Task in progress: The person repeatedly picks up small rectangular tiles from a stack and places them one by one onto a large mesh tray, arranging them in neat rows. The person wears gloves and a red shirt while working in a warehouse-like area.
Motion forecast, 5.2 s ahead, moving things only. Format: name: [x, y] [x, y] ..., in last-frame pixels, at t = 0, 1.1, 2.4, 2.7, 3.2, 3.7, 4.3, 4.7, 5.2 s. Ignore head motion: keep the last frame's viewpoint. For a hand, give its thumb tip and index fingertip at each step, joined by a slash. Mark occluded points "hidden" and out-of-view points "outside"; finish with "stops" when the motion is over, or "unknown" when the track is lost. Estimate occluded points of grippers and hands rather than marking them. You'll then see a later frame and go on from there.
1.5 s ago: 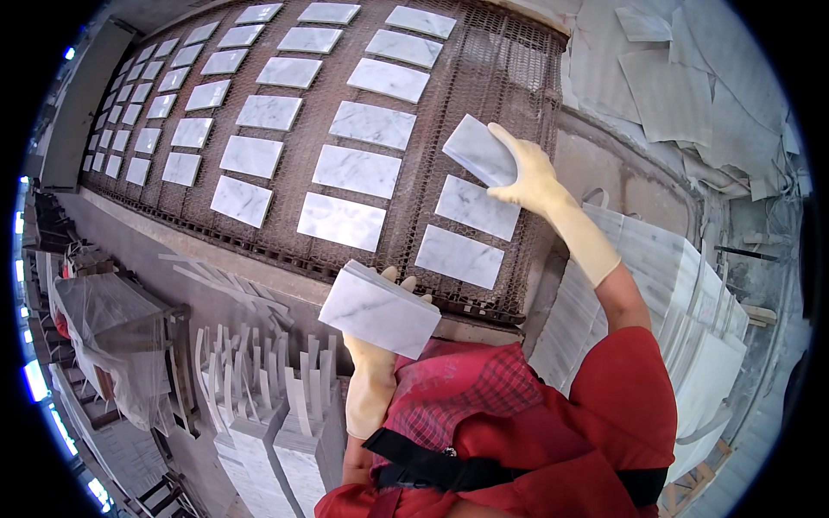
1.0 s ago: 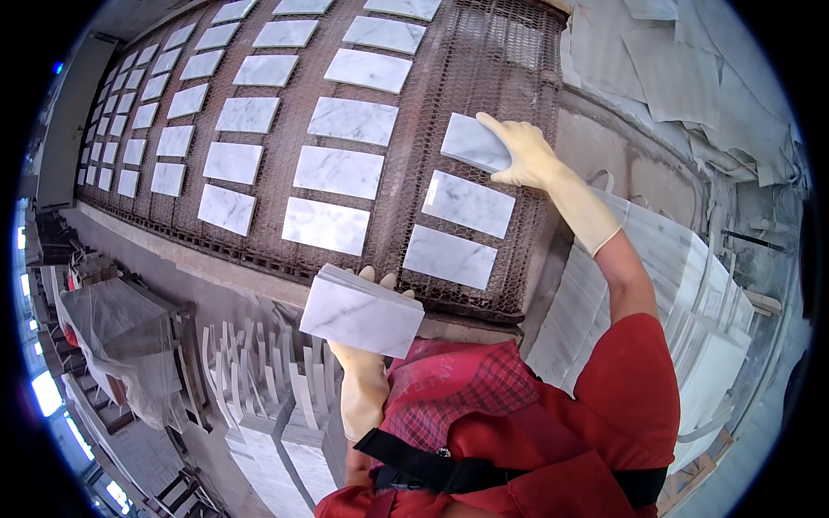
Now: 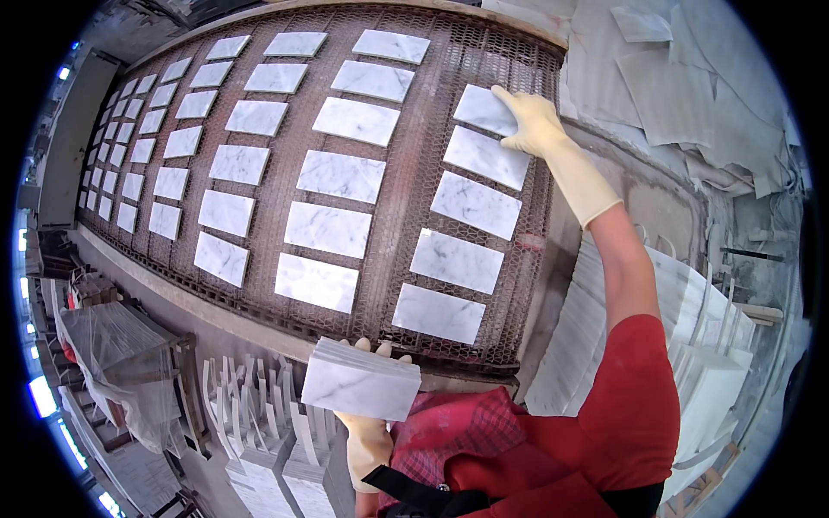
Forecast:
stack of white marble tiles: [360, 381] [367, 323] [376, 359] [375, 377] [368, 414] [370, 428] [372, 421] [365, 416] [369, 394]
white marble tile: [438, 313] [438, 313] [438, 313] [438, 313] [422, 305] [433, 309] stops
left hand: [331, 373]/[343, 346] [356, 319]/[367, 296] [345, 351]/[359, 326] [343, 368]/[357, 342] [343, 409]/[347, 380] [341, 427]/[346, 400] [344, 422]/[349, 394] [376, 406]/[342, 395] [383, 402]/[344, 388]
right hand: [508, 143]/[495, 94] [399, 371]/[375, 299] [519, 92]/[509, 66] [498, 194]/[495, 158] [443, 326]/[430, 288] [449, 303]/[435, 269] [464, 271]/[455, 234] [399, 446]/[361, 398] [389, 427]/[359, 362]

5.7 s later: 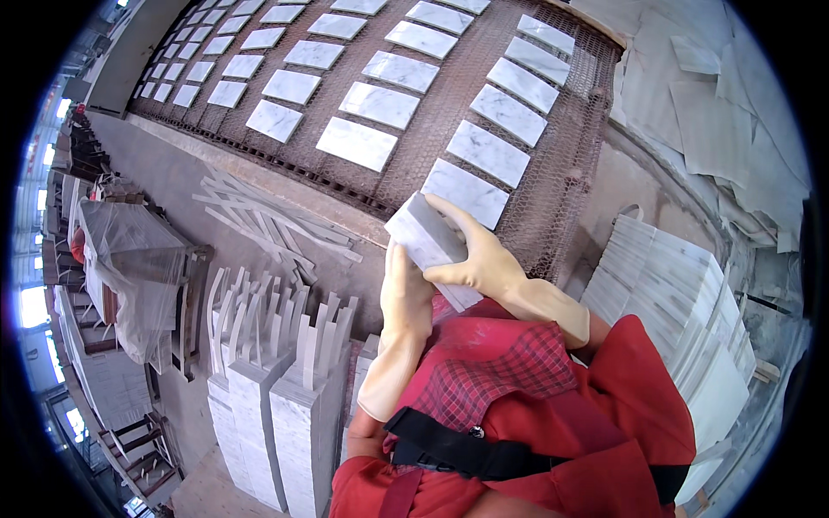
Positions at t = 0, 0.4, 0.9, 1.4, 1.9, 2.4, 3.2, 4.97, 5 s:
stack of white marble tiles: [427, 241] [437, 255] [418, 267] [430, 267] [426, 271] [426, 273] [424, 280] hidden hidden
white marble tile: hidden hidden [549, 220] [551, 239] stops
left hand: [402, 247]/[406, 225] [422, 248]/[433, 230] [381, 253]/[416, 232] [392, 249]/[430, 232] [389, 256]/[428, 237] [392, 260]/[423, 238] [390, 269]/[417, 247] [442, 262]/[443, 245] [442, 262]/[443, 245]
right hand: [430, 277]/[432, 199] [457, 279]/[460, 202] [544, 257]/[551, 195] [549, 269]/[548, 215] [554, 266]/[546, 211] [568, 224]/[565, 171] [579, 178]/[582, 140] stops

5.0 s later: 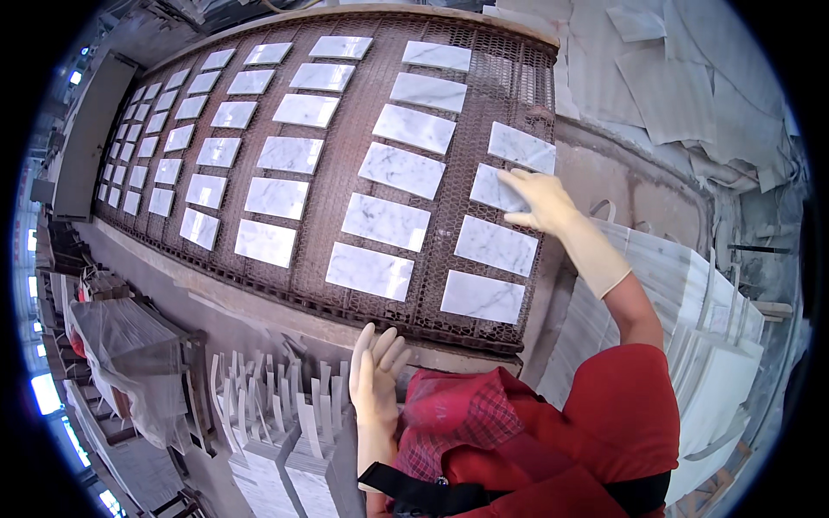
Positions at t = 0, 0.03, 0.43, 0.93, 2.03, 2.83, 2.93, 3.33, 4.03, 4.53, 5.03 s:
white marble tile: [496, 245] [496, 245] [496, 245] [484, 244] [433, 225] stops
white marble tile: [503, 190] [503, 191] [504, 193] [446, 176] stops
left hand: [361, 352]/[368, 327] [361, 352]/[368, 327] [359, 361]/[367, 335] [367, 361]/[374, 335] [372, 369]/[380, 342] [355, 390]/[355, 368] [347, 403]/[345, 384] [358, 457]/[359, 448] [373, 475]/[364, 478] [372, 467]/[370, 465] [380, 469]/[367, 482]
right hand: [514, 208]/[504, 168] [513, 211]/[504, 170] [519, 217]/[510, 175] [500, 260]/[487, 220] [480, 314]/[466, 272] [404, 325]/[371, 307] [372, 349]/[340, 338] [327, 458]/[310, 465] [326, 485]/[312, 492] stops

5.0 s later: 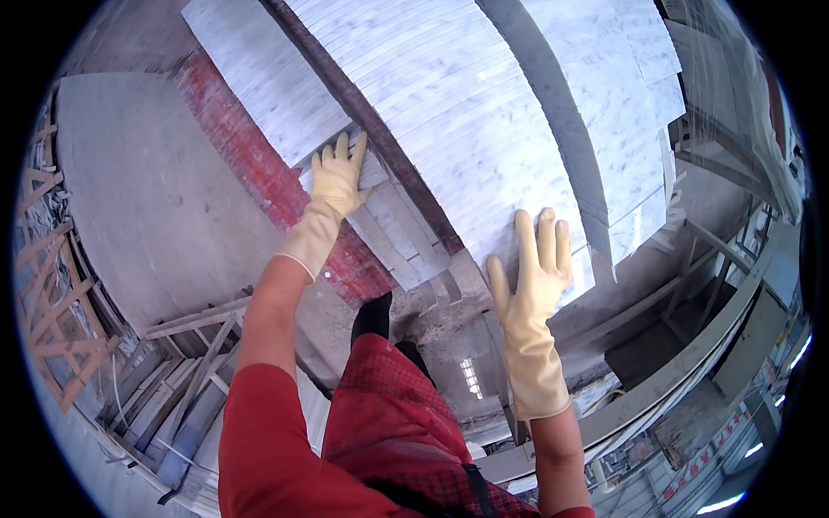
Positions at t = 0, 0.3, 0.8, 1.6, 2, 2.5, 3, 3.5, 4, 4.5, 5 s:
stack of white marble tiles: [342, 175] [339, 169] [345, 183] [439, 431] [493, 463] [500, 485] [505, 500] [512, 501] [507, 501] [505, 494] [501, 492]
white marble tile: hidden hidden hidden hidden hidden hidden hidden [511, 517] [458, 508] [452, 498] [457, 499]
left hand: [363, 188]/[362, 133] [360, 183]/[362, 127] [357, 200]/[358, 142] [435, 445]/[460, 380] [491, 482]/[512, 441] [506, 500]/[517, 477] [508, 514]/[508, 491] [526, 512]/[519, 488] [524, 509]/[516, 488] [521, 501]/[514, 482] [517, 500]/[509, 481]
right hand: [492, 260]/[522, 214] [491, 261]/[521, 216] [491, 255]/[519, 210] [524, 376]/[552, 344] [499, 476]/[497, 447] [504, 489]/[501, 471] [505, 507]/[507, 484] [506, 515]/[506, 497] [454, 503]/[451, 495] [446, 494]/[445, 494] [443, 484]/[454, 496]

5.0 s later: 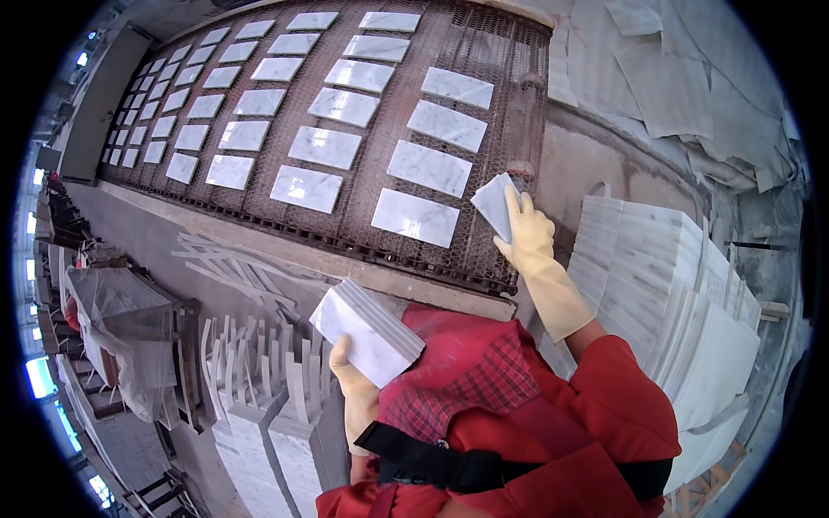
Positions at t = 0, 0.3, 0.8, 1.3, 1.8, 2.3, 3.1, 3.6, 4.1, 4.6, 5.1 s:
stack of white marble tiles: [367, 333] [378, 327] [383, 324] [384, 324] hidden hidden hidden hidden hidden [356, 406] [370, 393]
white marble tile: [499, 208] [498, 205] [487, 109] [478, 65] [471, 34] [483, 37] [481, 44] [483, 43] [468, 40] stops
white marble tile: hidden hidden [506, 210] [506, 210] [506, 210] [506, 210] [506, 210] [506, 210] [506, 210] [495, 217] [487, 194]
left hand: [340, 340]/[360, 308] [354, 336]/[375, 306] [361, 331]/[376, 305] [364, 323]/[370, 302] unknown
right hand: [498, 242]/[512, 188] [502, 244]/[510, 185] [494, 147]/[494, 92] [474, 87]/[458, 50] [483, 55]/[474, 27] [513, 107]/[515, 80] [500, 67]/[506, 52] [504, 64]/[505, 50] [447, 251]/[430, 221] [484, 221]/[481, 175] [482, 228]/[500, 177]

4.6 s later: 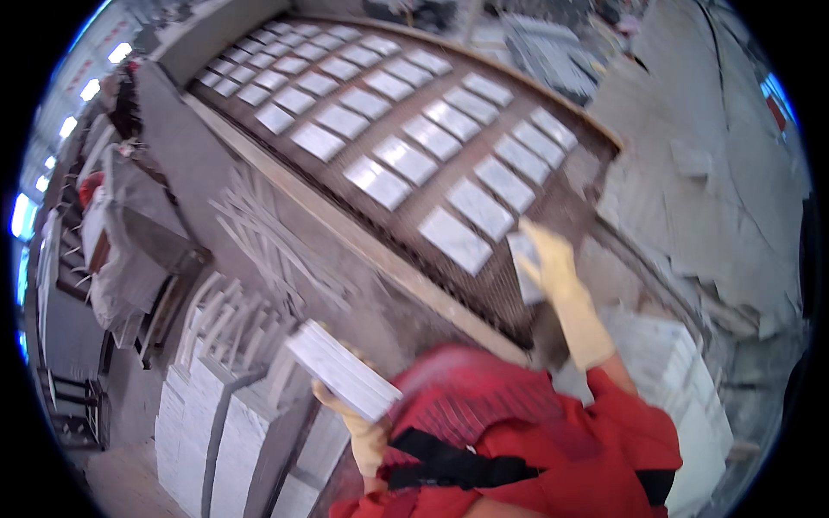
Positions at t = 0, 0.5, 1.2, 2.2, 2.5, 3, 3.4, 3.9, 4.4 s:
stack of white marble tiles: [343, 370] [364, 363] [393, 366] [402, 365] [399, 364] [394, 363] [369, 329] [367, 352] [369, 335]
white marble tile: [526, 265] [522, 254] [533, 284] [525, 294] stops
left hand: [319, 384]/[327, 332] [333, 375]/[344, 320] [362, 367]/[392, 338] [366, 361]/[402, 341] [362, 360]/[403, 342] [366, 364]/[392, 340] [368, 333]/[345, 301] [358, 382]/[333, 289] [345, 351]/[359, 304]
right hand: [517, 262]/[529, 224] [509, 278]/[538, 242] [532, 310]/[542, 260] [527, 314]/[528, 270] [544, 283]/[548, 243] [542, 278]/[544, 243] [416, 355]/[392, 301] [420, 351]/[355, 297] [398, 365]/[384, 291]

